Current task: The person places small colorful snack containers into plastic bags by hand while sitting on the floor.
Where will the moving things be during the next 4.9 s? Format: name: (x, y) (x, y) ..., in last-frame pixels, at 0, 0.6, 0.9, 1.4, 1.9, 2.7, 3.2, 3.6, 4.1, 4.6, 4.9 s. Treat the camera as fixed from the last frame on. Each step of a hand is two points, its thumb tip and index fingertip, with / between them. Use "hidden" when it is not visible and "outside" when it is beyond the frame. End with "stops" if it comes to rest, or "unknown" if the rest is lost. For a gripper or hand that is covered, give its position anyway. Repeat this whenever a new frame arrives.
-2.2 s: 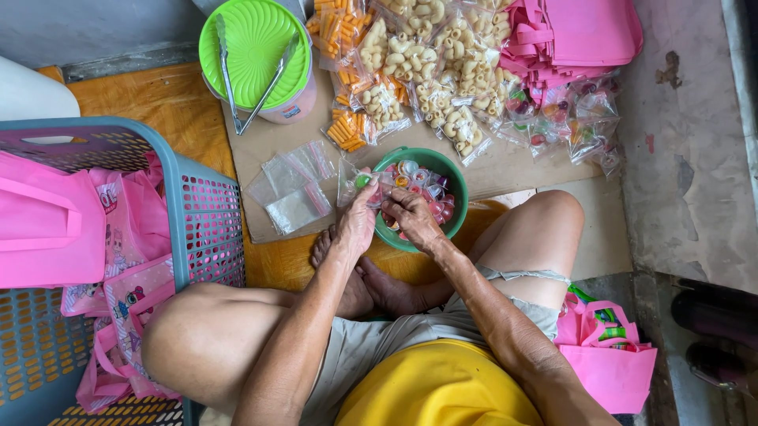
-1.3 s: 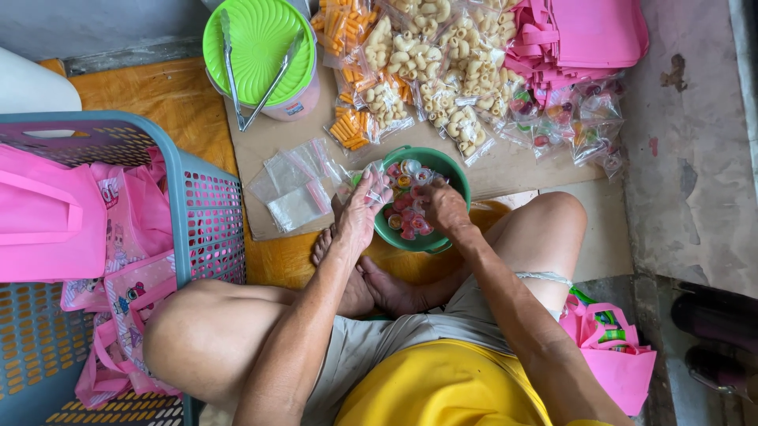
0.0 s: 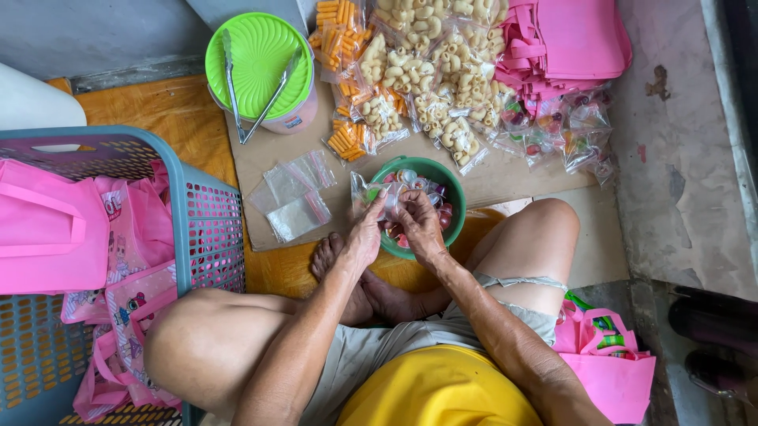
clear zip bag: (374, 198) (364, 203) (364, 198) (404, 222) (408, 219) stops
left hand: (389, 193)/(389, 196) (387, 192)/(388, 187) (379, 186)/(383, 179) (415, 205)/(411, 198) (401, 194)/(400, 197) (402, 194)/(404, 206) (404, 199)/(404, 208) (419, 209)/(398, 195) (409, 211)/(393, 191) (400, 210)/(390, 197) (409, 198)/(410, 195)
right hand: (396, 207)/(398, 197) (392, 211)/(383, 209) (391, 204)/(390, 199) (427, 197)/(433, 187) (429, 201)/(437, 193) (428, 202)/(438, 193) (425, 206)/(436, 195) (424, 206)/(436, 198) (428, 207)/(442, 201) (437, 205)/(451, 200) (439, 203)/(449, 201)

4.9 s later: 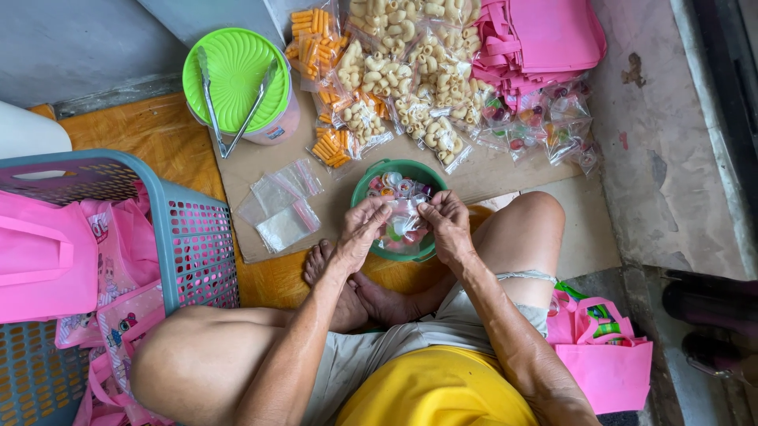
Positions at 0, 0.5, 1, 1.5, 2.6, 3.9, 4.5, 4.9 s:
clear zip bag: (403, 222) (417, 207) (562, 129) stops
clear zip bag: hidden hidden (255, 239) (278, 222) (288, 225) (351, 193) (369, 201) (381, 202)
blue laundry basket with pink bags: (104, 292) (104, 292) (104, 292) (104, 292) (104, 292) (49, 372) (98, 414) (101, 421)
left hand: (391, 203)/(393, 200) (388, 197)/(380, 196) (295, 253)/(273, 208) (280, 218)/(276, 219) (279, 230)/(267, 226) (350, 203)/(352, 176) (385, 227)/(378, 203) (393, 222)/(403, 209)
right hand: (423, 205)/(433, 203) (412, 216)/(422, 207) (434, 213)/(443, 203) (393, 257)/(401, 225) (397, 256)/(405, 224) (359, 183)/(346, 183) (388, 215)/(382, 218) (400, 207)/(392, 198)

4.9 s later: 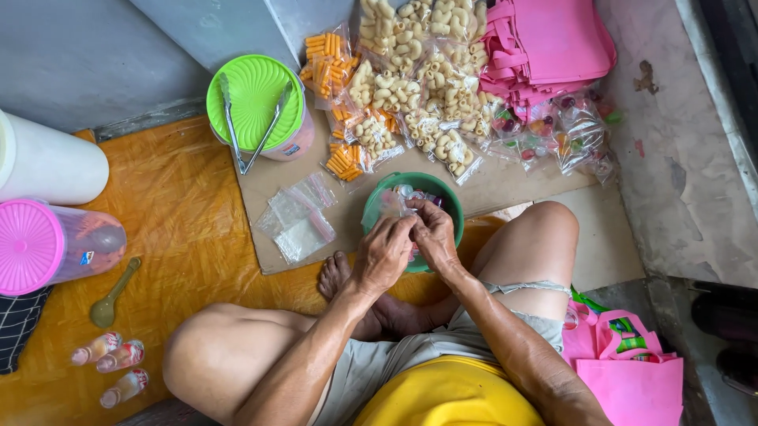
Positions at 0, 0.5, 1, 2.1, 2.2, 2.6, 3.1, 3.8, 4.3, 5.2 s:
clear zip bag: (394, 211) (362, 218) (354, 215) (360, 210) (357, 211) (348, 215) (350, 216) (351, 217) (352, 218) (342, 214)
pink jelly cup: hidden hidden hidden (386, 227) (380, 222) (350, 208) (352, 209) hidden hidden hidden
purple jelly cup: hidden hidden hidden hidden hidden hidden hidden (397, 214) (371, 224) (348, 221)
left hand: (407, 230)/(417, 217) (372, 200)/(368, 211) (362, 210)/(354, 206) (379, 210)/(365, 204) (377, 210)/(364, 204) (357, 202)/(349, 200) (357, 203)/(353, 203) (357, 203)/(352, 204) (358, 204)/(350, 203) (345, 197)/(347, 201)
right hand: (413, 216)/(406, 206) (391, 221)/(380, 217) (413, 226)/(410, 226) (382, 223)/(388, 221) (382, 225)/(383, 221) (428, 203)/(439, 201) (419, 208)/(414, 204) (389, 220)/(393, 205) (377, 224)/(377, 217) (377, 221)/(376, 215)

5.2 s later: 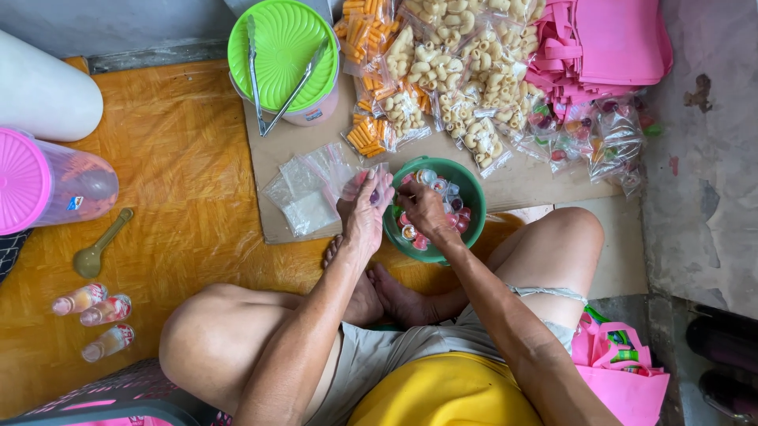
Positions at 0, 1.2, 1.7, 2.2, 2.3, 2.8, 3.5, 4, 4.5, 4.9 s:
clear zip bag: (368, 188) (377, 188) (377, 185) (380, 183) (380, 182) (381, 189) (414, 191) (426, 200) (427, 210) (427, 212)
pink jelly cup: hidden (382, 183) (382, 181) (376, 178) (373, 177) (372, 184) (404, 200) hidden hidden hidden
purple jelly cup: (374, 196) hidden hidden hidden hidden hidden (426, 202) (431, 208) (435, 214) (440, 216)
green jelly cup: (399, 199) (405, 182) (399, 183) (392, 180) (388, 180) (400, 182) (419, 187) (425, 203) (423, 216) hidden
left hand: (375, 170)/(375, 175) (398, 184)/(389, 182) (403, 188)/(392, 185) (398, 184)/(394, 181) (396, 181)/(393, 179) (393, 180)/(377, 179) (400, 170)/(405, 166) (425, 189)/(424, 196) (429, 194)/(430, 193) (432, 196)/(432, 196)
right hand: (400, 199)/(398, 192) (405, 202)/(410, 195) (404, 194)/(405, 190) (407, 203)/(399, 202) (407, 202)/(400, 198) (412, 202)/(397, 198) (448, 185)/(449, 173) (457, 189)/(465, 177) (454, 193)/(464, 183) (450, 194)/(460, 184)

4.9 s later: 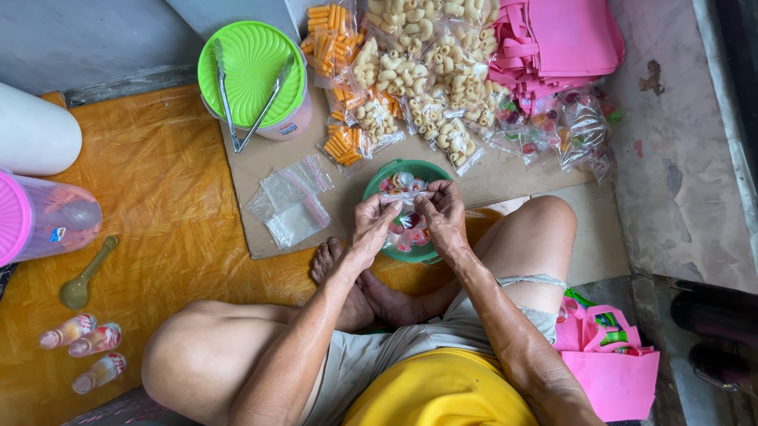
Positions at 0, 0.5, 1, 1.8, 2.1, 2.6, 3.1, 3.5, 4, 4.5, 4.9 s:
clear zip bag: (405, 218) (404, 219) (401, 222) (403, 225) (478, 179) (580, 130) stops
clear zip bag: hidden hidden hidden hidden hidden (290, 216) (287, 215) (293, 221) (270, 194) (375, 200) (393, 217)
green jelly cup: hidden hidden hidden (396, 224) (474, 176) hidden hidden hidden hidden hidden hidden
left hand: (401, 201)/(402, 201) (400, 203)/(402, 203) (403, 209)/(399, 207) (388, 207)/(390, 207) (370, 196)/(372, 198) (263, 296)/(247, 270) (305, 213)/(293, 219) (299, 217)/(296, 218) (263, 193)/(256, 190) (375, 196)/(378, 180) (390, 232)/(395, 214)
right hand: (419, 198)/(428, 188) (412, 202)/(424, 189) (412, 205)/(424, 194) (423, 205)/(429, 197) (514, 171)/(519, 166) (489, 197)/(494, 186) (405, 273)/(410, 240) (403, 275)/(409, 242) (375, 240)/(381, 224) (392, 198)/(381, 189) (396, 222)/(401, 221)

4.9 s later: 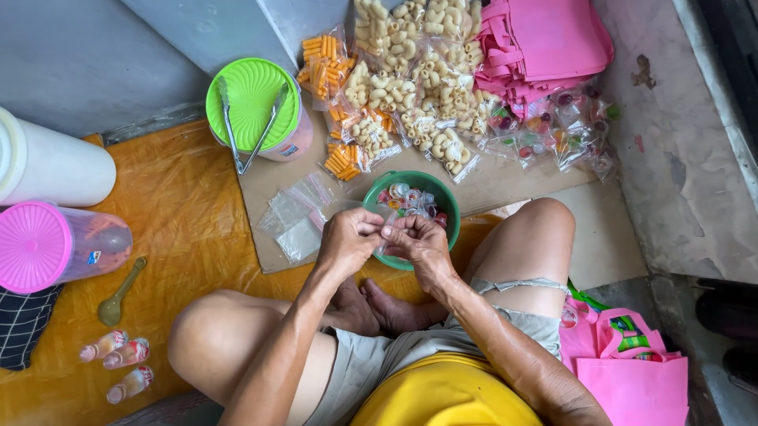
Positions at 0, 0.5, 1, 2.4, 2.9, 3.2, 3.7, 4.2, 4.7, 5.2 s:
clear zip bag: (381, 225) (393, 225) (382, 178) (344, 195) (329, 202) (329, 205) (330, 207) (332, 208) (333, 210) (343, 195)
pink jelly cup: hidden hidden hidden (367, 213) (349, 204) (347, 203) (347, 204) (350, 205) (349, 207) (362, 201)
orange jelly cup: hidden hidden hidden hidden hidden hidden hidden hidden (386, 228) (365, 222)
left hand: (378, 239)/(384, 222) (380, 232)/(381, 220) (364, 193)/(354, 206) (361, 206)/(359, 208) (350, 194)/(340, 190) (340, 193)/(335, 192) (340, 194)/(336, 194) (342, 195)/(339, 195) (341, 198)/(339, 199) (352, 199)/(353, 199)
right hand: (384, 229)/(390, 228) (406, 238)/(408, 238) (402, 183)/(402, 178) (368, 224)/(371, 209) (386, 203)/(384, 202) (403, 259)/(408, 252) (401, 253)/(397, 244) (393, 254)/(388, 250) (395, 234)/(392, 224) (360, 220)/(362, 215)

